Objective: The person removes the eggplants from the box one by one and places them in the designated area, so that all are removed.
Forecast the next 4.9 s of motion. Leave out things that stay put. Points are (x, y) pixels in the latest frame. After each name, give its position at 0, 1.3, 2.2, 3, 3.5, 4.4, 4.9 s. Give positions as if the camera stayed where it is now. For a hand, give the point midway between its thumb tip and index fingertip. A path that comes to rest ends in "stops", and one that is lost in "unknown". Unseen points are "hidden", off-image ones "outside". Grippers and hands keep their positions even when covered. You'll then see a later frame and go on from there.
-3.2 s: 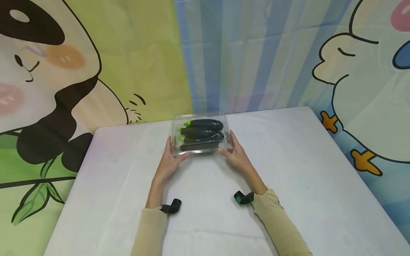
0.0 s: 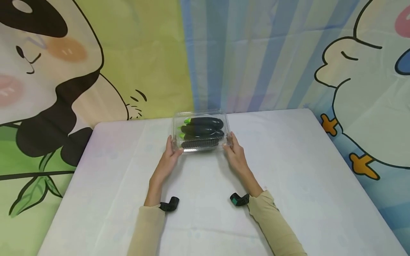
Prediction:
left hand: (173, 141) (173, 141) (173, 141) (173, 145) (171, 138) (170, 130) (171, 130)

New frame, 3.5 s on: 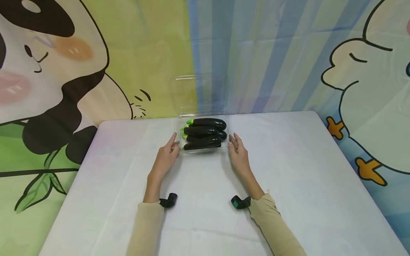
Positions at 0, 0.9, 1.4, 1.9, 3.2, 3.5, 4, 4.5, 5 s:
right hand: (231, 138) (230, 138) (231, 138) (230, 138) (202, 132) (194, 137) (191, 139) (191, 141) (191, 144)

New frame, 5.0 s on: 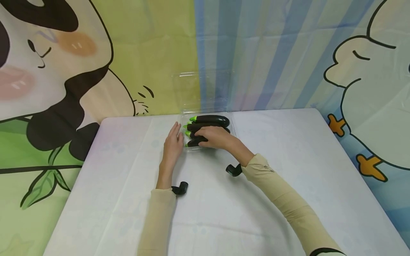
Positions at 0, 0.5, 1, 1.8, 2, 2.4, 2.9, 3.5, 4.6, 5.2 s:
dark purple eggplant with green stem: (204, 143) (204, 143) (204, 142) (205, 133) (206, 134) (210, 134) (211, 134) (218, 130) (234, 122) (243, 119)
right hand: (195, 141) (196, 142) (195, 142) (199, 134) (202, 134) (207, 135) (209, 136) (218, 131) (231, 122) (240, 118)

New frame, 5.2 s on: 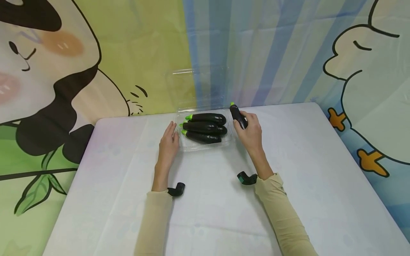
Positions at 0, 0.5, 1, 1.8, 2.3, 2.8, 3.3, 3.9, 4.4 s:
dark purple eggplant with green stem: (239, 117) (242, 116) (245, 116) (244, 120) (244, 120) (243, 123) stops
right hand: (236, 116) (241, 116) (243, 116) (244, 120) (243, 122) (242, 124) (242, 124) (240, 119) (231, 120)

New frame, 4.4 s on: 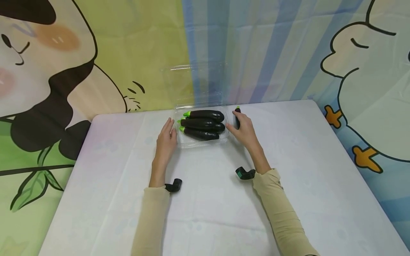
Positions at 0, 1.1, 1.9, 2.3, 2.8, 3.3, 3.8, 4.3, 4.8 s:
right hand: (229, 117) (216, 123) (195, 124) (187, 122) (185, 120) (187, 120) (183, 123) stops

